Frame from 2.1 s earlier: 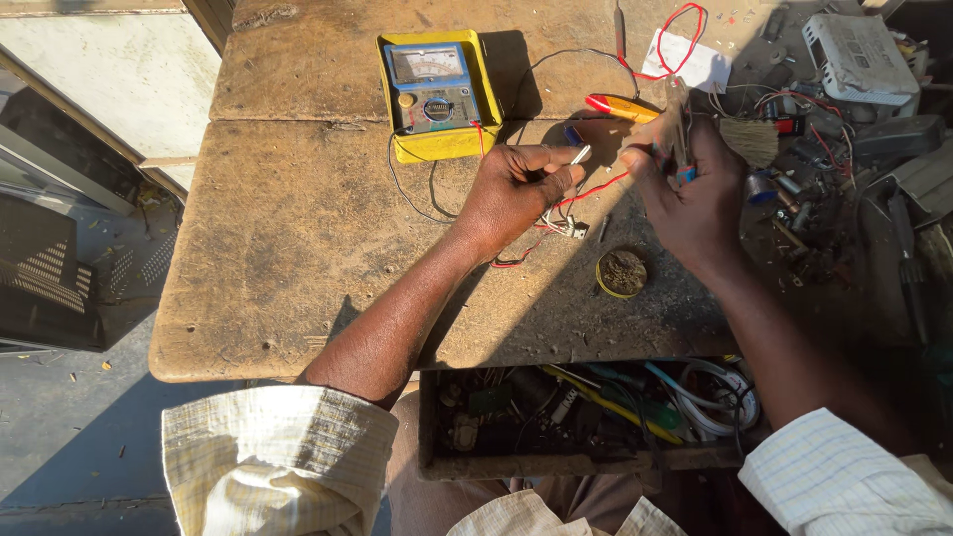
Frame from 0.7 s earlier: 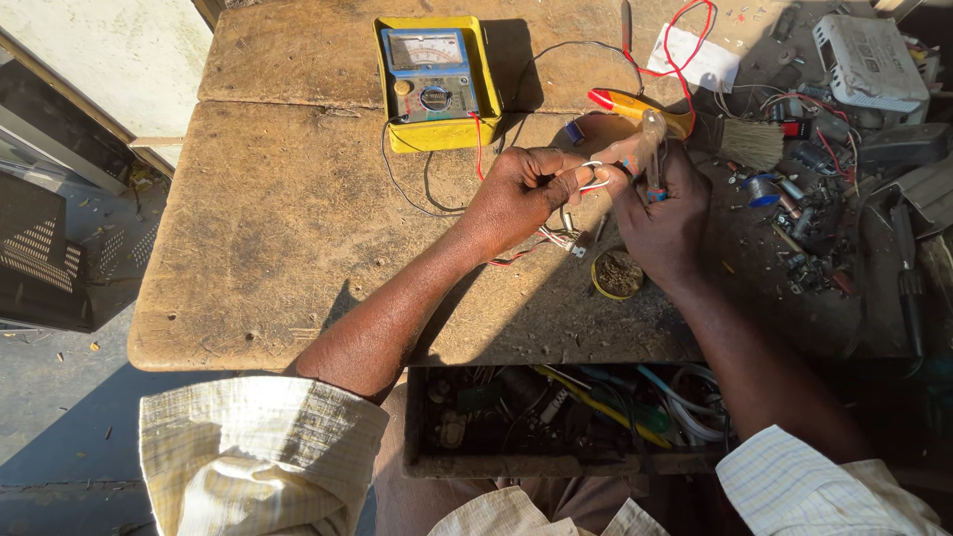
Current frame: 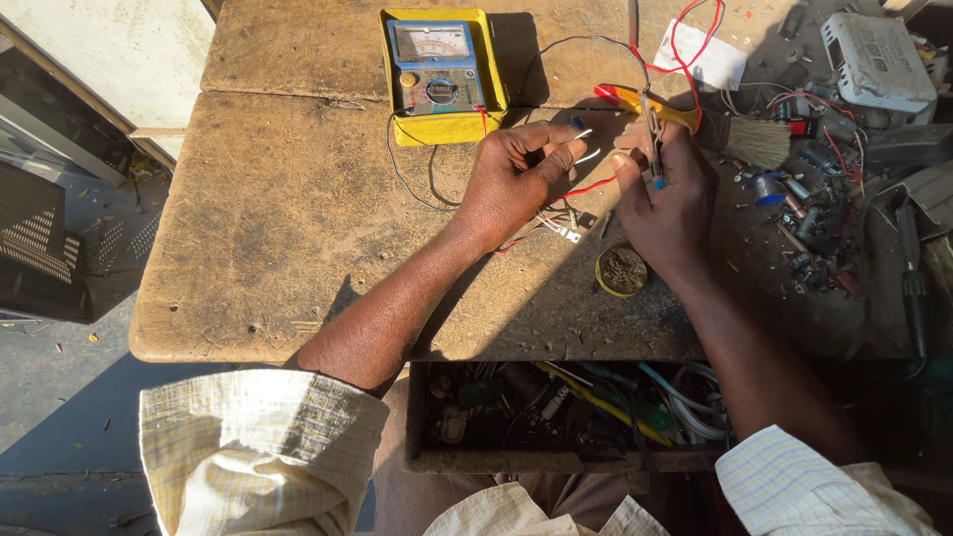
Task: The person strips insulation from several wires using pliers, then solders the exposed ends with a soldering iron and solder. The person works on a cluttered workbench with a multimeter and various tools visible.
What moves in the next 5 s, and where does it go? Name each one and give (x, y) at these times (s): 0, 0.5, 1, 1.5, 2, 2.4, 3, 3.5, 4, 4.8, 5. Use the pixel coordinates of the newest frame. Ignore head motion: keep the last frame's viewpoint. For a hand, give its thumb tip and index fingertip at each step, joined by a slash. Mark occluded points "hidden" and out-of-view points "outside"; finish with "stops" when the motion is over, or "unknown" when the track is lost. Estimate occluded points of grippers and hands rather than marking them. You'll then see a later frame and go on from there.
blue and red handled pliers: (652, 141) (618, 155) (617, 160) (614, 163) (612, 164) (609, 163) (604, 168) (672, 127) (667, 144) (630, 161) (612, 177)
white wire bundle with connector: (561, 201) (559, 196) (558, 197) (556, 200) (555, 203) (555, 208) (557, 149) (547, 144) (557, 202) (545, 203) (545, 206)
left hand: (577, 156)/(583, 146) (578, 150)/(584, 142) (579, 151)/(582, 136) (579, 155)/(583, 138) (579, 156)/(583, 139) (575, 149)/(582, 139) (600, 172)/(548, 172) (586, 160)/(546, 173) (572, 141)/(580, 126) (553, 128)/(560, 129) (560, 136)/(567, 133)
right hand: (616, 159)/(635, 137) (613, 171)/(632, 132) (613, 178)/(630, 137) (616, 178)/(631, 145) (612, 180)/(631, 158) (612, 181)/(628, 162) (595, 177)/(616, 171) (654, 135)/(659, 133) (649, 139)/(641, 130) (631, 181)/(643, 142) (596, 207)/(605, 160)

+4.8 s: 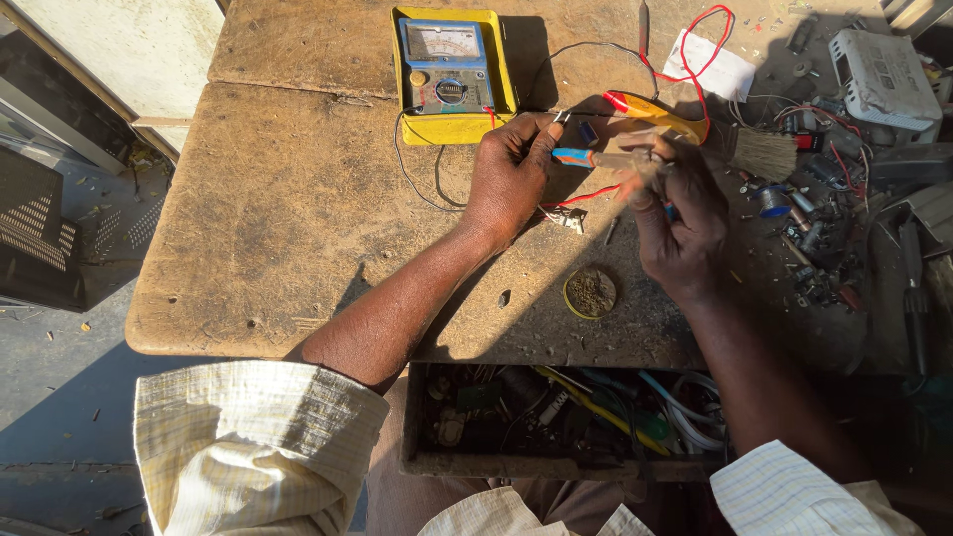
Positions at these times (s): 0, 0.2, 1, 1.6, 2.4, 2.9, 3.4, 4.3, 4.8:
blue and red handled pliers: (637, 168) (618, 184) (625, 167) (621, 170) (616, 173) (621, 167) (647, 152) (682, 178) (698, 189)
white wire bundle with connector: (549, 207) (549, 210) (555, 221) (553, 221) (547, 224) (578, 162) (569, 170) (548, 218) (549, 222)
left hand: (560, 132)/(567, 134) (567, 141)/(573, 138) (587, 160)/(592, 136) (585, 155)/(598, 146) (584, 156)/(592, 147) (587, 151)/(591, 152) (611, 177)/(553, 183) (600, 164)/(603, 161) (610, 184)/(615, 179)
right hand: (637, 188)/(650, 150) (602, 213)/(612, 167) (619, 181)/(640, 137) (619, 185)/(635, 146) (620, 190)/(631, 163) (611, 173)/(629, 171) (630, 163)/(638, 164) (663, 176)/(711, 160) (596, 318)/(630, 258)

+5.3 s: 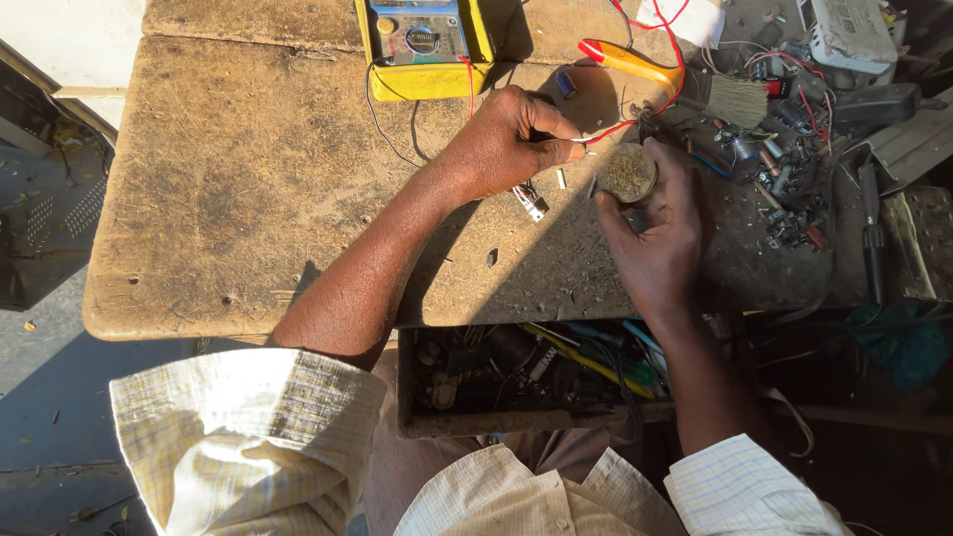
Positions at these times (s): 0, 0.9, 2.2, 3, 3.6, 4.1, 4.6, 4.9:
white wire bundle with connector: (523, 188) (523, 194) (516, 217) (508, 199) (486, 199) (484, 199) (499, 199) (501, 200)
small round yellow flux tin: (625, 173) (618, 172) (619, 171) (634, 171) (576, 231) stops
black-handled soldering iron: (873, 229) (873, 229) (873, 229) (873, 229) (873, 229) (875, 241) (844, 237) (820, 234)
left hand: (579, 155)/(576, 151) (581, 160)/(580, 152) (582, 180)/(576, 178) (569, 148)/(567, 155) (539, 164)/(539, 151) (538, 173)/(540, 157) (556, 167)/(560, 157) (556, 165)/(557, 157)
right hand: (601, 199)/(645, 142) (598, 202)/(638, 144) (603, 196)/(632, 150) (605, 199)/(656, 152) (760, 239)/(801, 221) (877, 298)/(898, 287) unknown

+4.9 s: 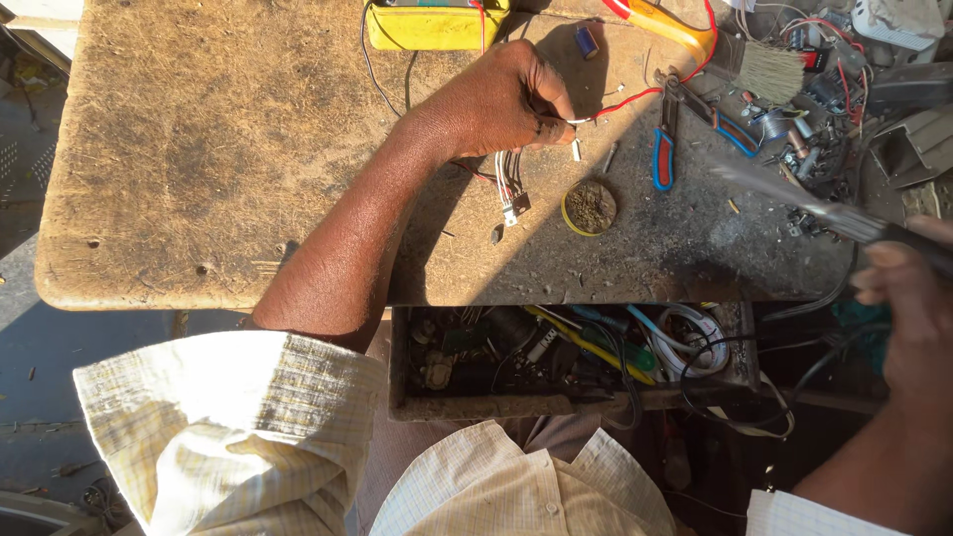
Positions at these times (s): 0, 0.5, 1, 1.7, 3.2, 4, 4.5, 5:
black-handled soldering iron: (849, 223) (687, 169) (680, 165) (715, 147) (740, 192) (733, 192) (736, 193) (742, 198)
left hand: (567, 134)/(569, 125) (575, 131)/(574, 122) (575, 130)/(574, 124) (569, 131)/(572, 124) (592, 132)/(590, 123) (592, 135)/(592, 129) (591, 139)/(589, 133) (587, 142)/(586, 136)
right hand: (865, 260)/(876, 248) (734, 189)/(753, 164) (728, 190)/(748, 168) (750, 176)/(772, 149) (794, 203)/(781, 201) (784, 206)/(773, 203) (775, 221)/(782, 215) (771, 233)/(786, 225)

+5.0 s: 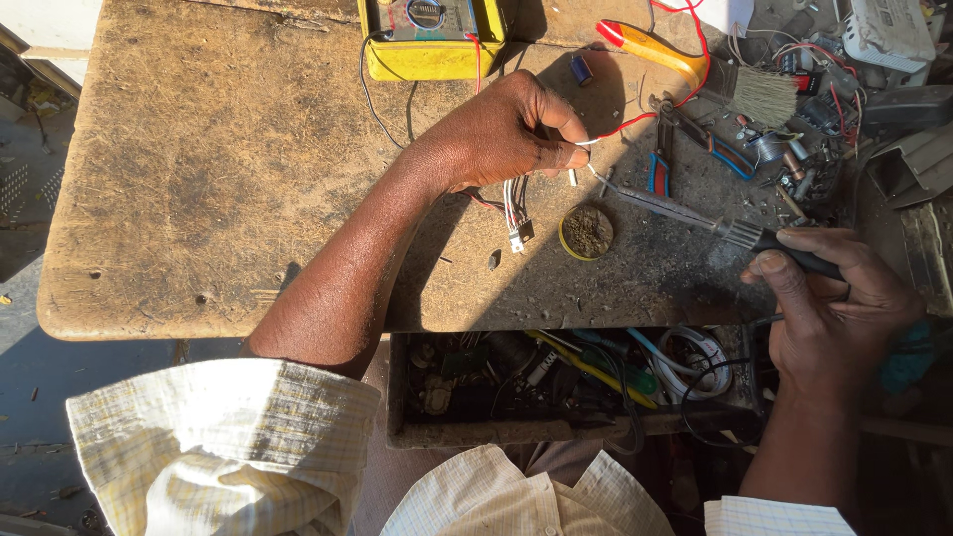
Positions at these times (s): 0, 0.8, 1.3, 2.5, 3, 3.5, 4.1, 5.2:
black-handled soldering iron: (733, 232) (734, 233) (770, 220) (730, 224) (727, 225) (728, 227) (731, 228) (938, 268)
left hand: (584, 165)/(583, 159) (582, 167)/(583, 161) (586, 163)/(588, 156) (586, 169)/(588, 163) (586, 170)/(586, 165) (585, 172)/(586, 166) (585, 171)/(588, 164) (564, 163)/(567, 154)
right hand: (769, 254)/(784, 247) (775, 256)/(783, 246) (813, 243)/(819, 239) (765, 249)/(775, 242) (750, 257)/(774, 251) (754, 255)/(778, 245) (755, 255)/(777, 249) outside

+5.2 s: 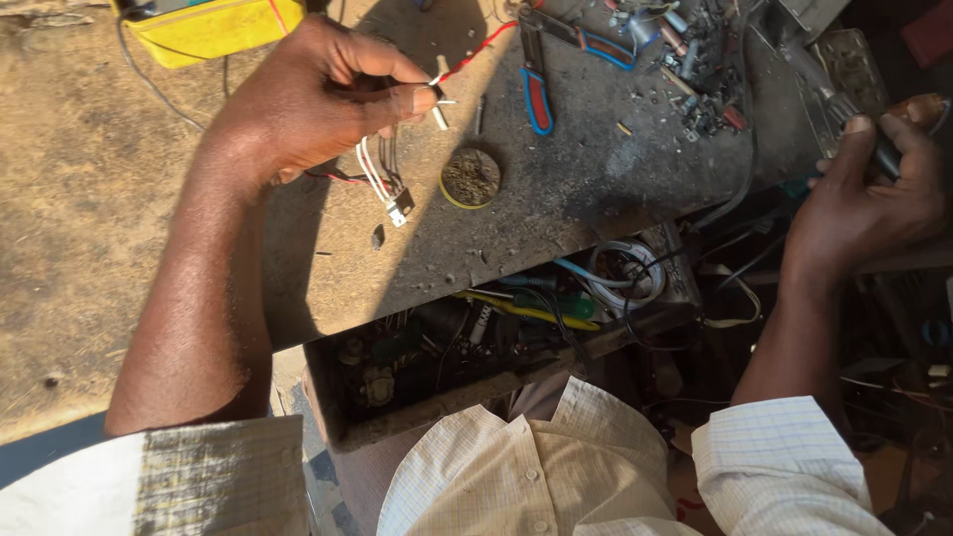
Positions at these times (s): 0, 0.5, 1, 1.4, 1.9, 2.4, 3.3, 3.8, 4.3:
white wire bundle with connector: (372, 159) (401, 138) (380, 101) (383, 73) (384, 76) (389, 82) (457, 148) (506, 137) (450, 140)
black-handled soldering iron: (840, 109) (818, 101) (789, 91) stops
left hand: (430, 106)/(435, 95) (458, 72)/(461, 72) (403, 15)/(420, 15) outside outside (396, 5)/(411, 7) (473, 78)/(475, 96) (489, 209)/(426, 97) (402, 98)/(371, 62)

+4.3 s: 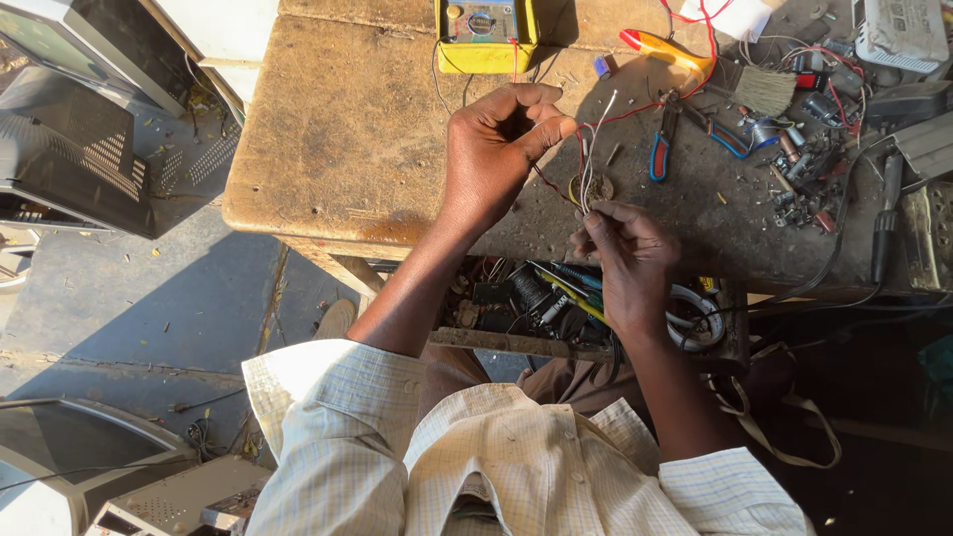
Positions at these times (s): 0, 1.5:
white wire bundle with connector: (587, 164) (641, 146)
left hand: (568, 124)/(557, 98) (624, 86)/(637, 125)
right hand: (594, 218)/(596, 206) (666, 96)/(672, 85)

